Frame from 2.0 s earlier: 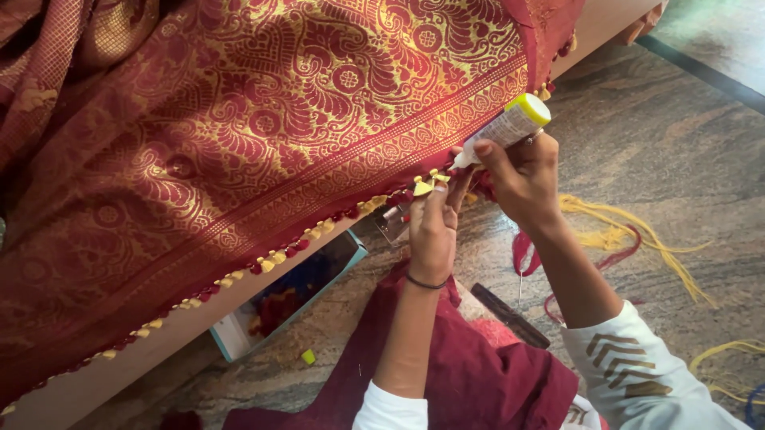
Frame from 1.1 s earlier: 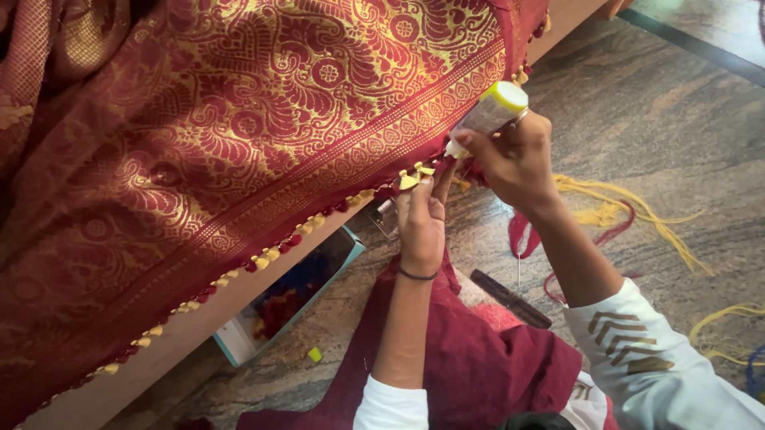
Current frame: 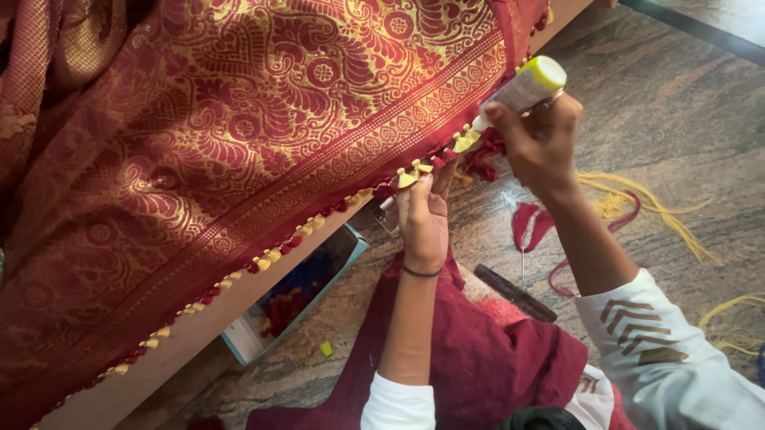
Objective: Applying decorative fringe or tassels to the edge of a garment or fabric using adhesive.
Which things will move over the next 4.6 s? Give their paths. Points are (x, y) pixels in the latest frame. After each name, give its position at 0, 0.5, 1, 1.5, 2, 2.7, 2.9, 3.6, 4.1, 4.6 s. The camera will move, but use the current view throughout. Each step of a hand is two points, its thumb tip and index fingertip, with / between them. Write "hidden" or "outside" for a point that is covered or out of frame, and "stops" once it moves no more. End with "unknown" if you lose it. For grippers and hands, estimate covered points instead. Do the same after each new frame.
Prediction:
white glue bottle with yellow base: (524, 90) (533, 95) (524, 101) (540, 102) (546, 103) (539, 100) (542, 99) (576, 93) (667, 94) (652, 83)
red and gold saree with tassels: (239, 143) (241, 143) (242, 144) (246, 144) (246, 144) (244, 145) (245, 146) (232, 155) (240, 137) (248, 127)
left hand: (426, 177)/(432, 156) (429, 177)/(436, 157) (426, 178)/(432, 155) (430, 181)/(438, 159) (432, 183)/(438, 160) (430, 183)/(439, 161) (430, 182)/(440, 162) (427, 189)/(413, 158) (508, 170)/(504, 172) (437, 141)/(466, 111)
right hand: (491, 105)/(493, 102) (498, 106)/(502, 90) (492, 113)/(499, 90) (506, 112)/(516, 110) (512, 112)/(521, 107) (505, 107)/(522, 106) (508, 106)/(521, 105) (552, 93)/(563, 81) (656, 91)/(657, 86) (655, 88)/(640, 75)

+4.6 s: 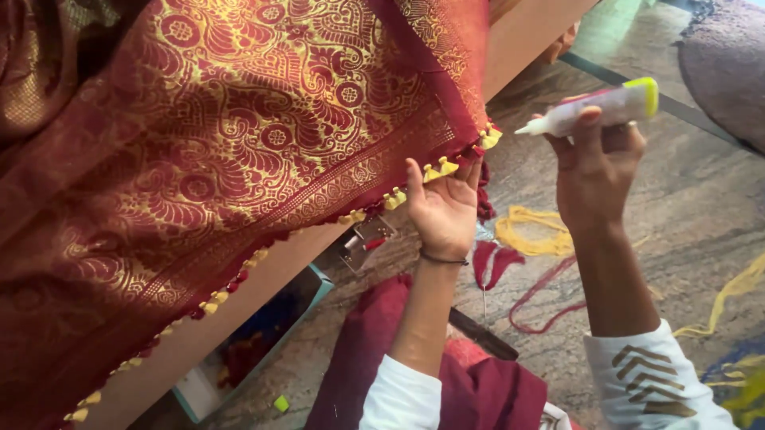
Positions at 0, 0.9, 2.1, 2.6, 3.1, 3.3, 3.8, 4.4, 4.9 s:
white glue bottle with yellow base: (595, 109) (470, 122) (497, 122) (496, 120) (522, 106) (518, 109) (532, 105) (550, 101) (469, 122)
red and gold saree with tassels: (221, 153) (206, 165) (207, 165) (208, 160) (211, 162) (211, 163) (210, 162) (206, 167) (181, 173)
left hand: (408, 163)/(434, 135) (439, 186)/(444, 202) (444, 193)/(444, 207) (441, 197)/(456, 176) (435, 193)/(445, 173) (430, 190)/(444, 176) (426, 193)/(441, 186) (411, 199)/(424, 187) (352, 196)/(343, 158)
right hand: (598, 113)/(585, 102) (451, 140)/(449, 145) (462, 137)/(460, 135) (468, 133)/(470, 132) (496, 116)/(495, 117) (490, 120)/(492, 123) (505, 112)/(501, 111) (522, 106)/(520, 102) (447, 129)/(435, 130)

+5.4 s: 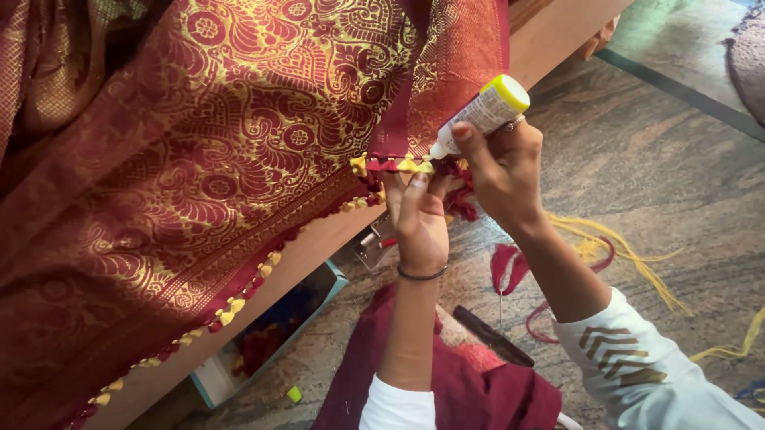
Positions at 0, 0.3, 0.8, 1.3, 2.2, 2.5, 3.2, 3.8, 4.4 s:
white glue bottle with yellow base: (483, 115) (481, 122) (490, 129) (500, 126) (533, 121) (532, 123) (539, 128) (547, 132) (562, 126)
red and gold saree with tassels: (225, 155) (229, 154) (231, 154) (233, 154) (235, 152) (236, 152) (239, 150) stops
left hand: (426, 181)/(397, 142) (430, 176)/(410, 148) (437, 184)/(408, 155) (434, 184)/(412, 156) (432, 184)/(406, 159) (435, 186)/(405, 154) (436, 186)/(404, 149) stops
right hand: (461, 126)/(457, 126) (457, 133)/(454, 137) (462, 142)/(464, 139) (474, 137)/(473, 139) (501, 128)/(504, 131) (504, 131)/(505, 136) (516, 130)/(515, 134) (525, 135)/(526, 142) (542, 126)/(540, 132)

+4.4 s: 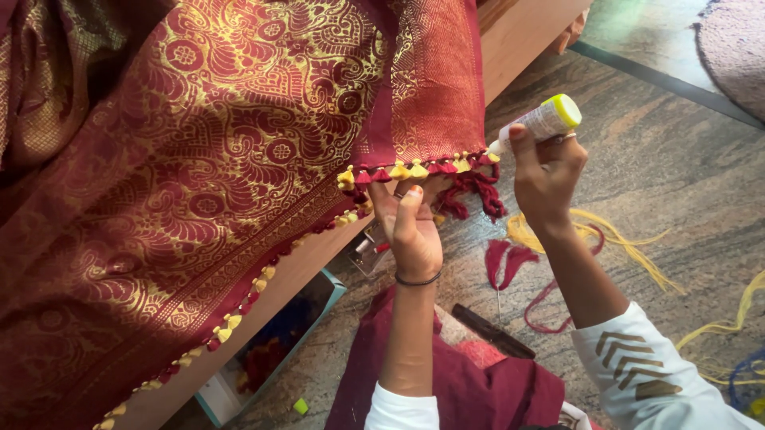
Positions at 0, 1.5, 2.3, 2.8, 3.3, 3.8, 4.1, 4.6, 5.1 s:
white glue bottle with yellow base: (538, 123) (631, 109) (650, 119) (654, 120) (637, 125) (664, 116) (601, 185) (528, 243) (440, 299)
small yellow-green glue cap: (301, 406) (301, 406) (301, 406) (301, 406) (301, 406) (301, 406) (301, 406) (301, 406) (265, 419)
red and gold saree with tassels: (215, 165) (249, 147) (259, 143) (260, 144) (257, 146) (256, 152) (252, 155) (151, 275) (151, 275)
left hand: (417, 194)/(378, 152) (513, 143)/(506, 134) (531, 149)/(521, 139) (534, 150)/(524, 143) (536, 148)/(524, 136) (532, 154)/(522, 144) (527, 161)/(519, 152) (371, 277)/(370, 265) (279, 412)/(265, 406)
right hand: (518, 124)/(517, 130) (607, 112)/(604, 114) (616, 125)/(633, 119) (617, 127)/(635, 119) (599, 134)/(618, 125) (637, 121)/(667, 111) (581, 190)/(603, 174) (517, 254)/(525, 234) (433, 312)/(442, 292)

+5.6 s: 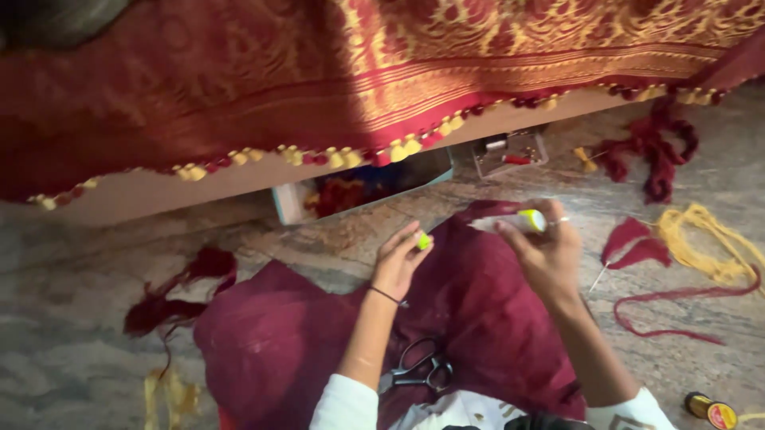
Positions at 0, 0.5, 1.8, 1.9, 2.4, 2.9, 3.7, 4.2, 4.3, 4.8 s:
white glue bottle with yellow base: (512, 222) (459, 234) (389, 295) (384, 294) (376, 299) (383, 298) (368, 324) (371, 333) (405, 348) (506, 284)
small yellow-green glue cap: (423, 241) (421, 230) (372, 264) (367, 265) (359, 271) (359, 273) (333, 305) (331, 336) (362, 338) (484, 262)
left hand: (416, 236)/(417, 227) (408, 227)/(417, 217) (374, 249)/(383, 240) (366, 251)/(376, 243) (360, 259)/(370, 250) (363, 258)/(370, 248) (355, 291)/(362, 270) (352, 316)/(368, 279) (392, 308)/(398, 291) (461, 266)/(465, 266)
right hand: (500, 226)/(517, 211) (451, 235)/(465, 216) unknown

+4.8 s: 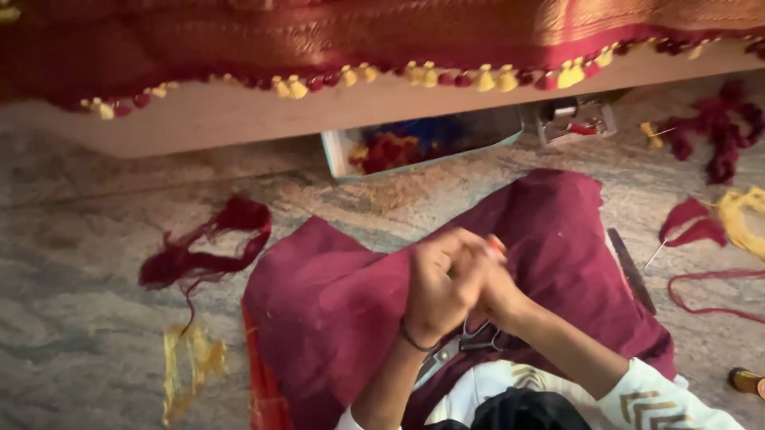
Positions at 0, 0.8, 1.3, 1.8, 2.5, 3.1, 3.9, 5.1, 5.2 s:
white glue bottle with yellow base: (524, 265) (638, 213) (635, 219) (630, 227) (630, 227) hidden hidden hidden hidden
small yellow-green glue cap: (506, 239) (624, 185) (619, 194) (613, 207) (613, 207) hidden hidden hidden hidden
red and gold saree with tassels: (347, 38) (347, 38) (435, 10) (401, 17) (419, 11) (394, 50) (268, 86) stops
looped bunch of maroon thread: (206, 248) (206, 248) (206, 248) (206, 248) (206, 248) (206, 248) (240, 232) (261, 232) (268, 252)
left hand: (481, 240)/(485, 241) (481, 181)/(489, 177) (383, 98)/(423, 87) (361, 80)/(414, 55) (300, 100)/(334, 70) (170, 165)/(196, 137) (281, 270)/(258, 240) (268, 239)/(266, 238) (276, 233)/(273, 235)
right hand: (357, 273)/(351, 299) (665, 219)/(655, 222) (551, 178)/(537, 183) (533, 50)/(501, 38) (614, 46)/(585, 37) (610, 74)/(561, 56) (481, 275)/(472, 271) (452, 254)/(453, 247) (409, 232)/(415, 226)

